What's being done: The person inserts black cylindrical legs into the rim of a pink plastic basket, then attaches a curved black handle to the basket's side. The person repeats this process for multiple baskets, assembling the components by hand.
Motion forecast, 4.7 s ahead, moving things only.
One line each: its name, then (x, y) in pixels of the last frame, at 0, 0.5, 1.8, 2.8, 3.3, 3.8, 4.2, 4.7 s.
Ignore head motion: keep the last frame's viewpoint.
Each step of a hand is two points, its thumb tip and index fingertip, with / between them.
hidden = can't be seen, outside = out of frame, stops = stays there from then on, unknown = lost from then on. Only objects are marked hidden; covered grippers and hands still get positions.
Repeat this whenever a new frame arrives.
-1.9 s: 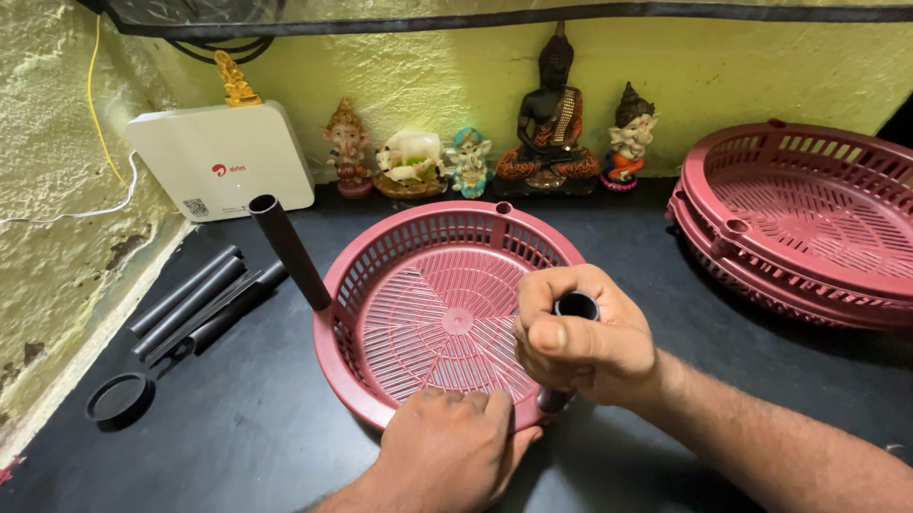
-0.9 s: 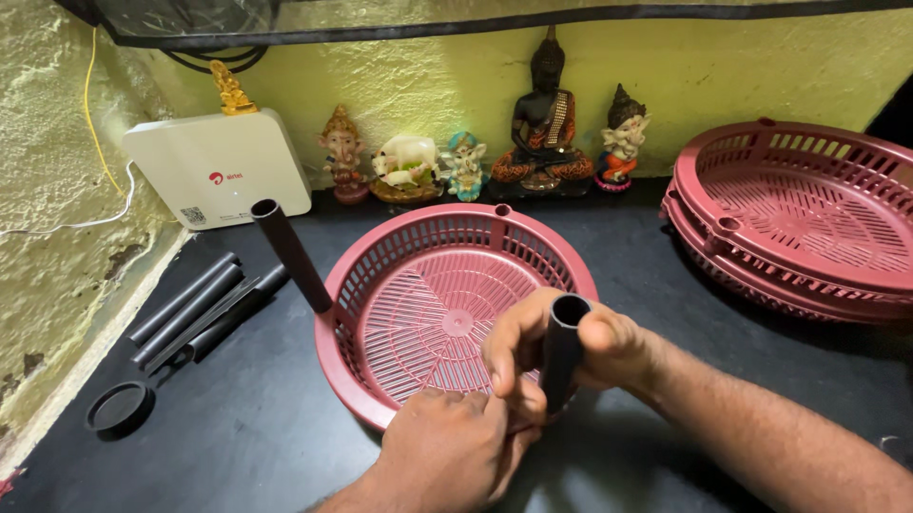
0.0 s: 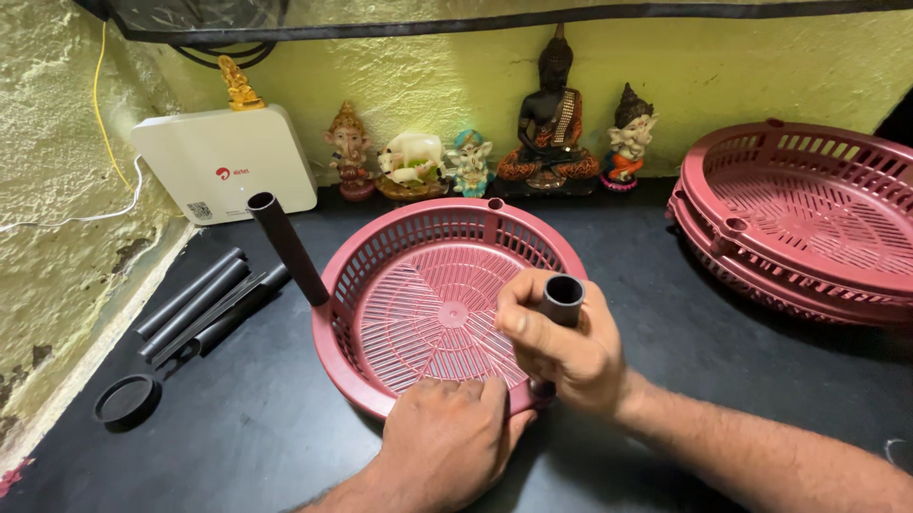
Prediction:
black cylindrical leg: (555, 331) (547, 337) (556, 334) (550, 331) (550, 326) (542, 320) stops
right hand: (510, 317)/(508, 327) (580, 273)/(493, 333) (515, 330)/(500, 326) (518, 363)/(498, 362) (504, 319)/(493, 311) (499, 325)/(486, 322) stops

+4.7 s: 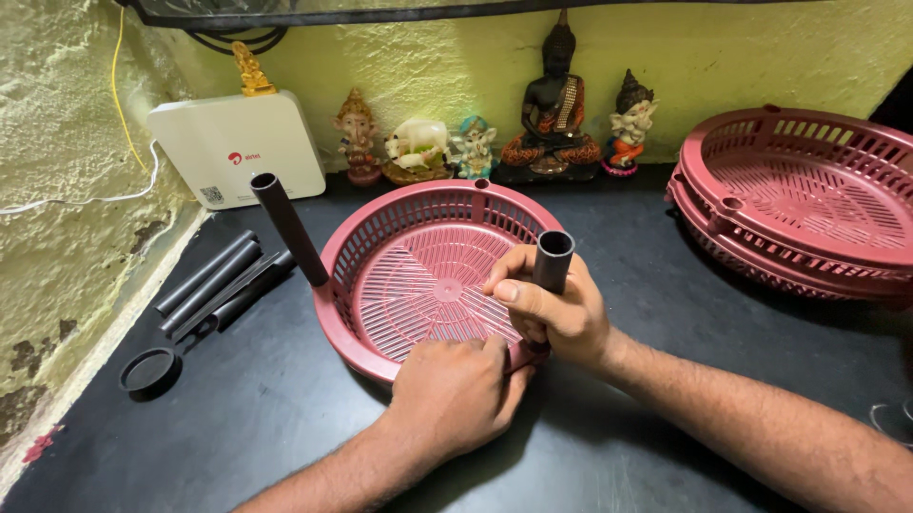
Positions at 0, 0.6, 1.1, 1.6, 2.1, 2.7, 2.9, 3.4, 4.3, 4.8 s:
pink plastic basket: (447, 285) (453, 283) (452, 271) (576, 255) (598, 232) (597, 220) (606, 220) (604, 257) (421, 291) (411, 295)
black cylindrical leg: (546, 282) (540, 291) (538, 292) (505, 118) (447, 116) (497, 105) (527, 128) (538, 154) (557, 227) (549, 240)
left hand: (528, 372)/(488, 374) (525, 376)/(496, 366) (548, 351)/(537, 309) (547, 113)/(551, 123) (425, 83)/(471, 92) (524, 94)/(531, 87) (573, 123)/(564, 106) (516, 130)/(466, 69) (607, 169)/(593, 185) (599, 189)/(574, 202)
right hand: (505, 288)/(495, 290) (500, 306)/(478, 295) (567, 362)/(519, 214) (654, 280)/(652, 100) (638, 272)/(658, 55) (663, 293)/(685, 53) (662, 262)/(678, 42) (628, 267)/(652, 162) (539, 318)/(510, 256) (514, 326)/(495, 278)

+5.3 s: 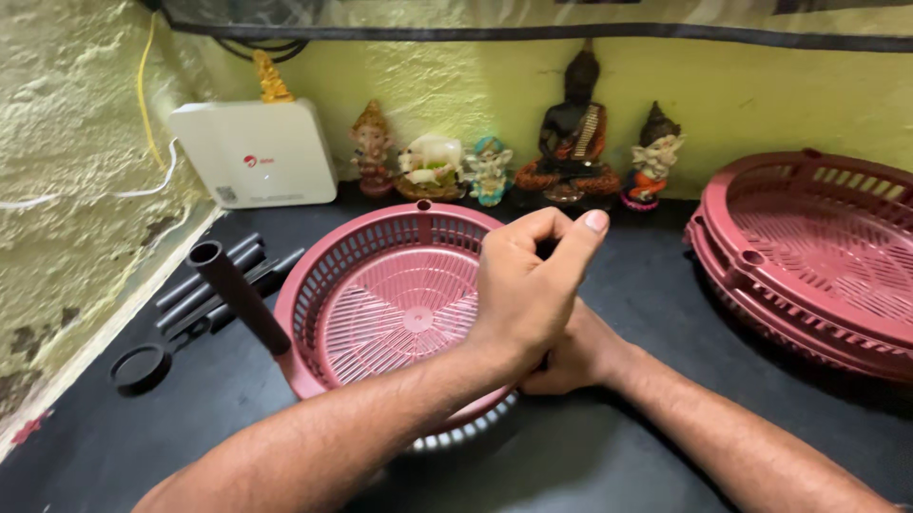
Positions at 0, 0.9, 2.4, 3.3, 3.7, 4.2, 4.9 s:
pink plastic basket: (411, 311) (400, 315) (412, 316) (421, 321) (430, 322) (426, 320) (413, 319)
black cylindrical leg: (542, 289) (547, 297) (533, 310) (545, 323) (561, 323) (545, 318) (536, 311)
left hand: (597, 218)/(572, 267) (606, 255)/(595, 232) (497, 420)/(460, 405) (500, 431)/(467, 420) (503, 437)/(472, 426) (504, 430)/(471, 414) (503, 415)/(466, 407)
right hand: (522, 374)/(505, 321) (526, 378)/(511, 338) (513, 255)/(504, 282) (552, 287)/(508, 300) (590, 323)/(530, 327) (512, 295)/(495, 282) (501, 249)/(486, 257)

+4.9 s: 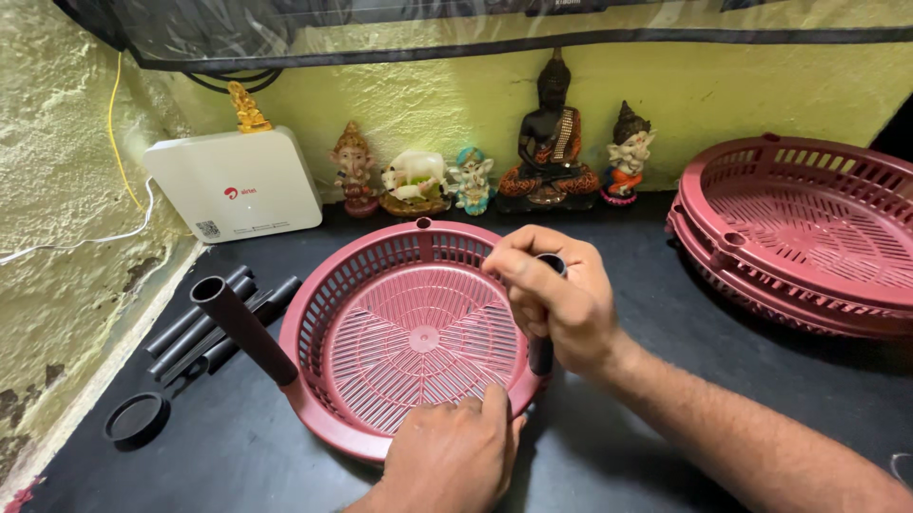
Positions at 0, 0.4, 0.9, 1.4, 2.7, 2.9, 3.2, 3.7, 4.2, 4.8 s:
black cylindrical leg: (545, 316) (551, 318) (564, 321) (552, 323) (553, 313) stops
left hand: (522, 423)/(484, 420) (521, 425)/(485, 420) (530, 434)/(494, 427) (523, 428)/(488, 426) (522, 427)/(484, 414) (520, 430)/(485, 410) (520, 440)/(508, 341) (524, 439)/(515, 341) (524, 441)/(508, 342) (523, 431)/(508, 376)
right hand: (507, 260)/(491, 269) (549, 270)/(509, 279) (571, 270)/(516, 285) (546, 250)/(548, 291) (504, 329)/(487, 208) (524, 365)/(492, 268) (555, 375)/(530, 313) (574, 391)/(504, 304) (574, 393)/(510, 331) (563, 395)/(524, 356)

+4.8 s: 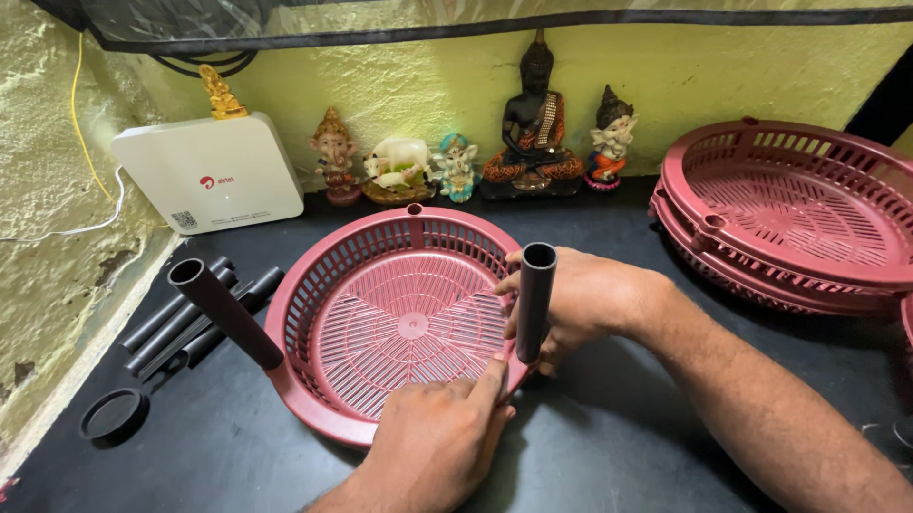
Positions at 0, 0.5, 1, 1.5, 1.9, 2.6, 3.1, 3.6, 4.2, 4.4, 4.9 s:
pink plastic basket: (409, 323) (411, 317) (472, 278) (648, 281) (776, 308) (691, 286) (733, 318) (724, 331) (734, 339) stops
black cylindrical leg: (534, 301) (534, 301) (450, 254) (545, 124) (744, 139) (480, 137) (495, 187) (481, 245) (485, 268) (488, 265) (506, 238)
left hand: (506, 415)/(491, 362) (511, 413)/(500, 373) (517, 404)/(512, 349) (493, 301)/(453, 247) (636, 192)/(613, 71) (436, 148)/(404, 136) (481, 207)/(511, 170) (512, 244)/(538, 232) (545, 252)/(571, 242) (558, 248)/(570, 246) (568, 234)/(559, 218)
right hand: (545, 379)/(507, 342) (539, 356)/(507, 333) (579, 287)/(540, 257) (731, 157)/(719, 122) (849, 110)/(891, 55) (825, 182)/(649, 103) (797, 125)/(632, 130) (745, 155)/(598, 160) (881, 288)/(629, 135) (833, 278)/(625, 149) (845, 269)/(634, 138)

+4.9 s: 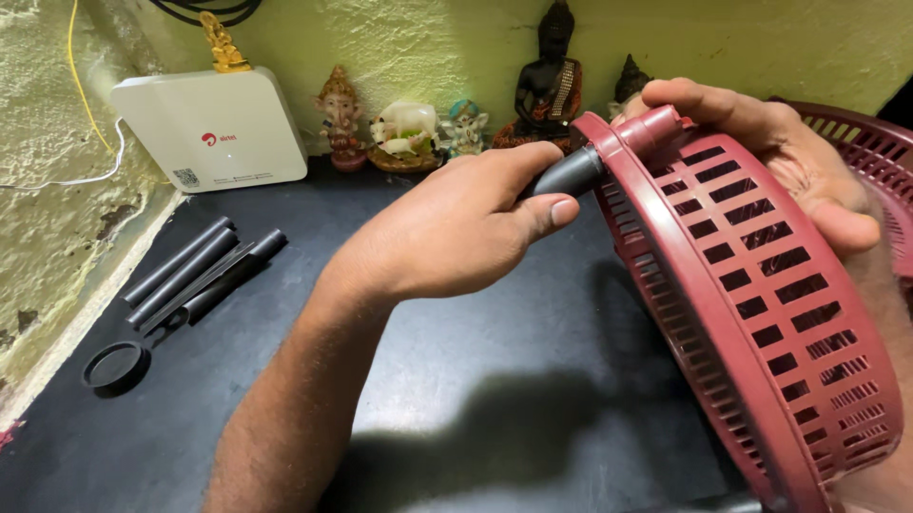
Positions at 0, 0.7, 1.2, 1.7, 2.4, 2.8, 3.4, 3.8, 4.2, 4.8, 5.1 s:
pink plastic basket: (745, 306) (752, 284) (746, 291) (678, 325) (714, 314) (717, 313) (708, 319) (694, 329) (721, 308) (741, 304) (736, 298)
black cylindrical leg: (514, 202) (528, 170) (509, 159) (467, 229) (485, 203) (494, 188) (479, 216) (476, 236) (482, 213) (501, 181) (516, 167)
left hand: (578, 198)/(569, 183) (582, 181)/(543, 158) (563, 167)/(529, 141) (517, 194)/(546, 214) (550, 179)/(527, 206) (552, 176)/(527, 167) (533, 180)/(547, 190) (530, 191)/(555, 232) (560, 172)/(538, 215) (574, 176)/(538, 161) (577, 168)/(537, 140)
right hand: (863, 240)/(653, 102) (887, 208)/(681, 80) (809, 171)/(642, 66) (757, 276)/(591, 130) (799, 223)/(600, 101) (797, 208)/(606, 89) (788, 238)/(600, 101) (804, 266)/(600, 135) (789, 225)/(610, 122) (837, 216)/(608, 85) (793, 185)/(621, 76)

